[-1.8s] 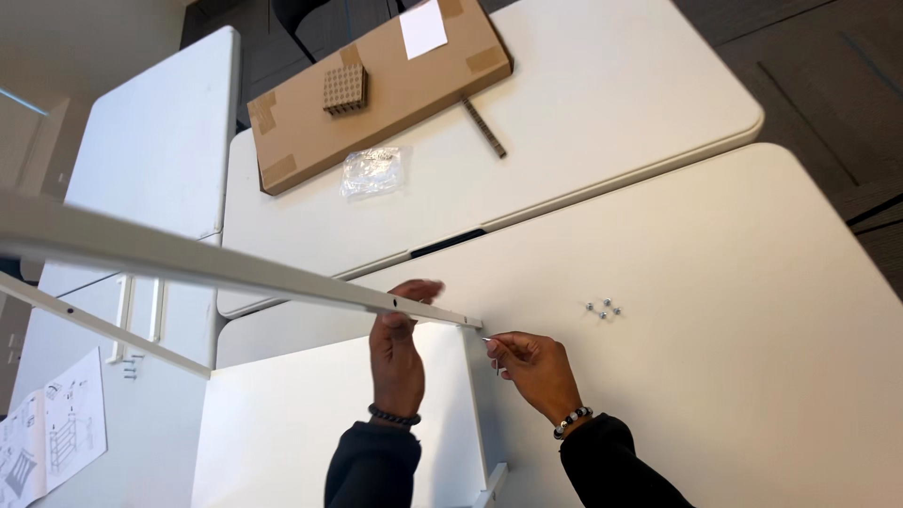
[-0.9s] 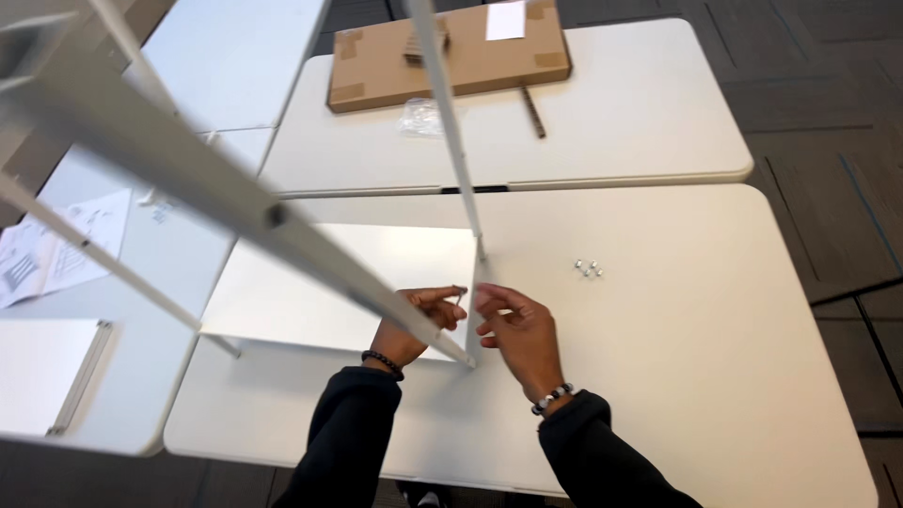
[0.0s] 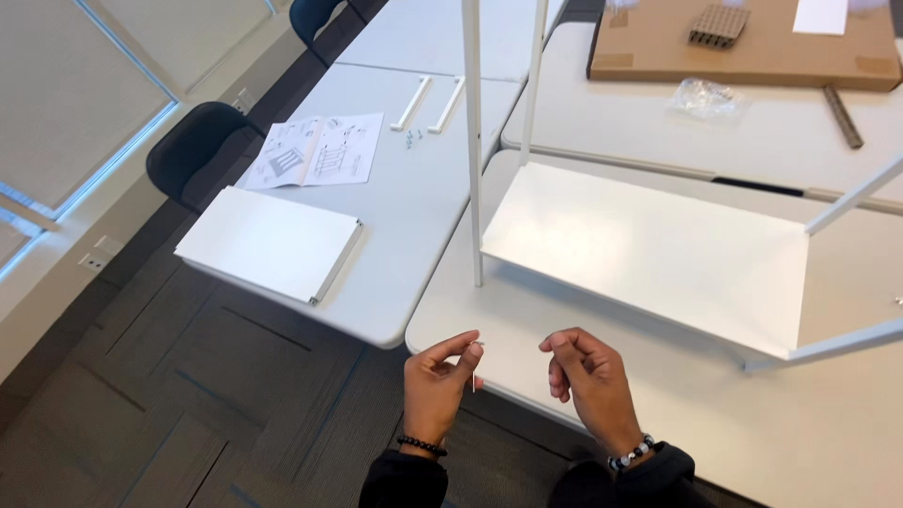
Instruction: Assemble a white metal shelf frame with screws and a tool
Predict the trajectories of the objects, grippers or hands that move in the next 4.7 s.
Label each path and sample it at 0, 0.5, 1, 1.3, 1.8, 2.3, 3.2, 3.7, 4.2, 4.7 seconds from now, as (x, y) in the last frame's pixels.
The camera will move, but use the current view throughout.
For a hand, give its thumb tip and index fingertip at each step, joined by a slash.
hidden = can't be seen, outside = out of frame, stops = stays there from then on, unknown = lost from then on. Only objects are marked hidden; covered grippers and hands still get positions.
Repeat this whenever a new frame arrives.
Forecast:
silver Allen key: (474, 373) (438, 294) (445, 266) (450, 260) (457, 254) (451, 265) (473, 249) (482, 259) stops
left hand: (484, 345)/(482, 333) (440, 281)/(440, 289) (447, 265)/(448, 270) (451, 254)/(453, 259) (461, 248)/(464, 254) (461, 248)/(462, 254) (471, 248)/(476, 242) (485, 268)/(493, 264) (477, 267)/(478, 252) (475, 269)/(474, 256)
right hand: (560, 334)/(544, 351) (476, 227)/(493, 195) (482, 239)/(479, 231) (493, 258)/(486, 252) (501, 265)/(495, 254) (496, 264)/(492, 255) (500, 272)/(492, 261) (473, 241)/(485, 231) (484, 253)/(488, 249) (491, 256)/(497, 253)

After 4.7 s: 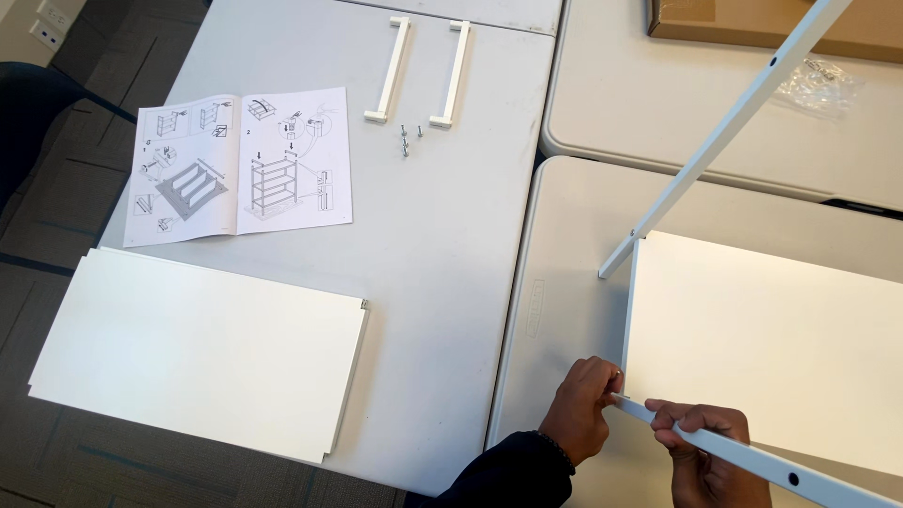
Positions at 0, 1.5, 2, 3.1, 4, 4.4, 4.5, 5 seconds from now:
silver Allen key: (612, 391) (598, 348) (570, 310) (605, 269) (608, 266) (623, 277) (596, 287) (619, 308)
left hand: (602, 403)/(615, 398) (605, 344)/(605, 332) (579, 309)/(580, 299) (616, 273)/(610, 268) (622, 272)/(612, 270) (629, 286)/(622, 276) (631, 292)/(625, 282) (626, 304)/(617, 295)
right hand: (673, 427)/(686, 425) (739, 424)/(710, 408) (649, 256)/(644, 241) (672, 301)/(662, 288) stops

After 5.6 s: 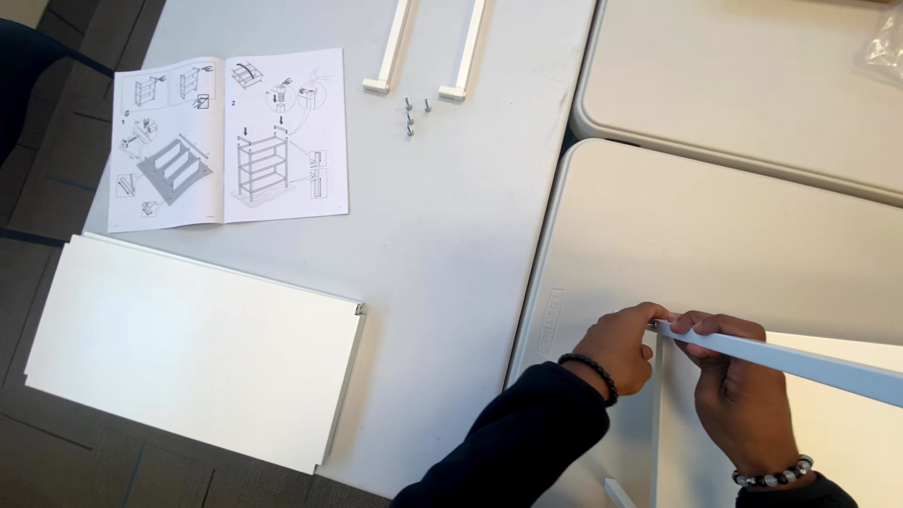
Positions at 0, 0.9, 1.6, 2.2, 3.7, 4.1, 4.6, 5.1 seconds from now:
silver Allen key: (640, 338) (635, 329) (650, 326) (650, 324) (622, 450) (642, 486) (651, 489) (647, 475)
left hand: (644, 354)/(669, 321) (641, 348)/(660, 313) (632, 352)/(677, 317) (630, 362)/(672, 315) (628, 419)/(630, 418) (643, 458)/(639, 462) (650, 455)/(641, 461) (655, 452)/(644, 459)
right hand: (712, 348)/(701, 327) (700, 341)/(695, 323) (700, 350)/(691, 316) (697, 337)/(692, 323) (735, 486)/(707, 467) outside outside/(652, 500) outside/(654, 488)

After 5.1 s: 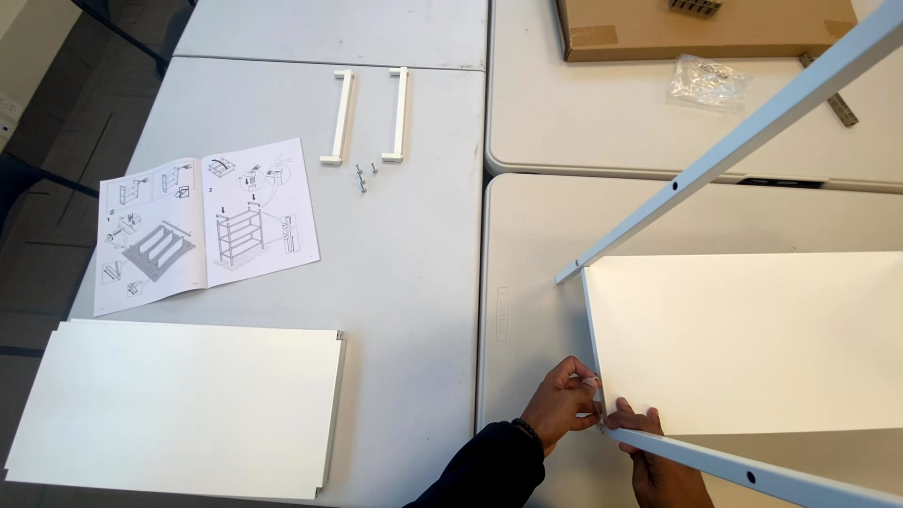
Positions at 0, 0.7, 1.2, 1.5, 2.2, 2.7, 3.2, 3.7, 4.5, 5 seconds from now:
silver Allen key: (595, 399) (582, 410) (503, 421) (458, 407) (361, 300) (362, 298) (365, 305) stops
silver screw: (363, 188) (363, 188) (363, 188) (363, 188) (363, 188) (363, 188) (363, 188) (363, 188) (349, 202) (359, 281)
left hand: (596, 379)/(589, 386) (577, 385)/(578, 392) (502, 415)/(505, 416) (448, 408)/(452, 404) (312, 384)/(320, 386) (301, 371)/(308, 373) (196, 329)/(181, 312) (344, 225)/(348, 218) (353, 204)/(353, 205) (358, 279)/(363, 275)
right hand: (638, 441)/(610, 422) (623, 458)/(637, 469) (515, 454)/(512, 436) (459, 424)/(467, 419) (351, 312)/(363, 314) (348, 311)/(363, 313) (349, 359)/(366, 349) (403, 306)/(407, 290) (407, 307)/(399, 290) (376, 300)/(376, 291)

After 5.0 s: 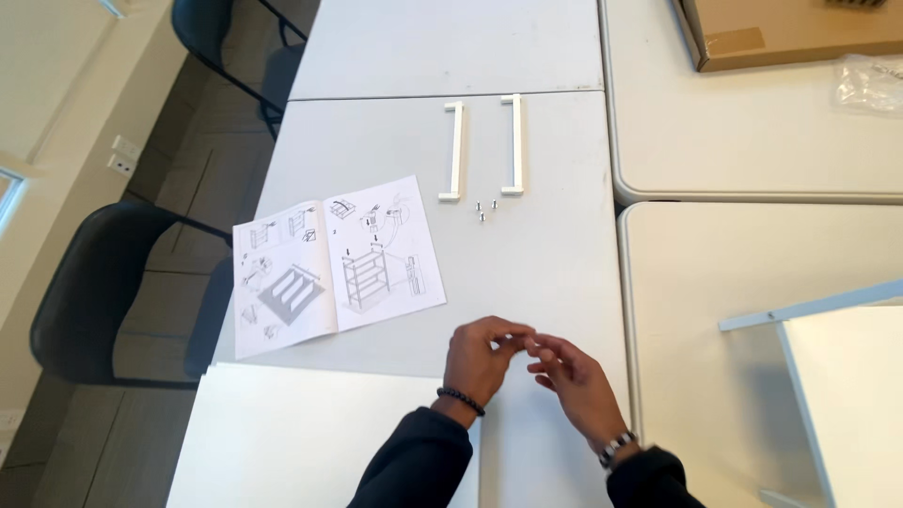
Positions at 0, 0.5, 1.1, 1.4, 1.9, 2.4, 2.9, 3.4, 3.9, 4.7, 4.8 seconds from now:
silver screw: (531, 339) outside outside (879, 486) (868, 481) (858, 475) stops
silver screw: (481, 217) (481, 217) (481, 217) (481, 217) (481, 217) (481, 217) (481, 217) (551, 238) (750, 302) (815, 297) (815, 297)
left hand: (527, 336)/(533, 331) outside outside outside (790, 505)/(805, 501) (590, 424)/(596, 420) (489, 240)/(486, 234) (556, 239)/(551, 239) (755, 310)/(747, 305) (805, 313)/(795, 309) (784, 330)/(772, 326)
right hand: (540, 356)/(533, 343) outside/(758, 507) outside/(883, 506) (854, 485)/(844, 471) outside (600, 379)/(595, 337) (606, 367)/(584, 310) (605, 367)/(581, 311) (649, 404)/(651, 375) (689, 429)/(673, 385) (690, 437)/(675, 384)

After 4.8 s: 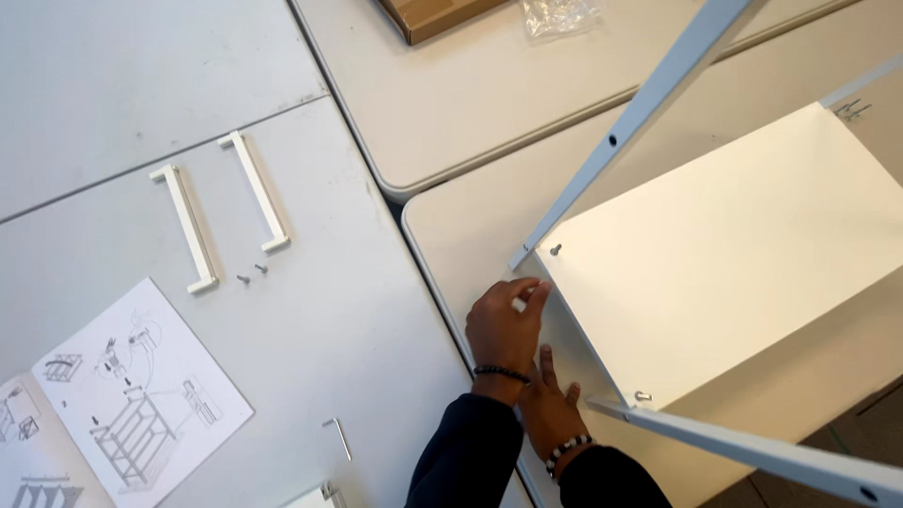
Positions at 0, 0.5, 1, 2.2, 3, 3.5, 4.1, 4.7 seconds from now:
silver screw: hidden hidden hidden outside (868, 108) (824, 135) (771, 149) (742, 156)
left hand: (543, 288)/(537, 286) (532, 459)/(531, 462) (877, 506)/(863, 507) (842, 288)/(843, 240) (852, 253)/(841, 222) (880, 240)/(832, 224) (828, 255)/(798, 243) (896, 246)/(856, 218)
right hand: (533, 405)/(504, 360) (536, 459)/(523, 426) outside/(836, 506) outside (883, 107)/(869, 112) (879, 117)/(862, 119) (851, 125)/(838, 120) (862, 109)/(847, 104)

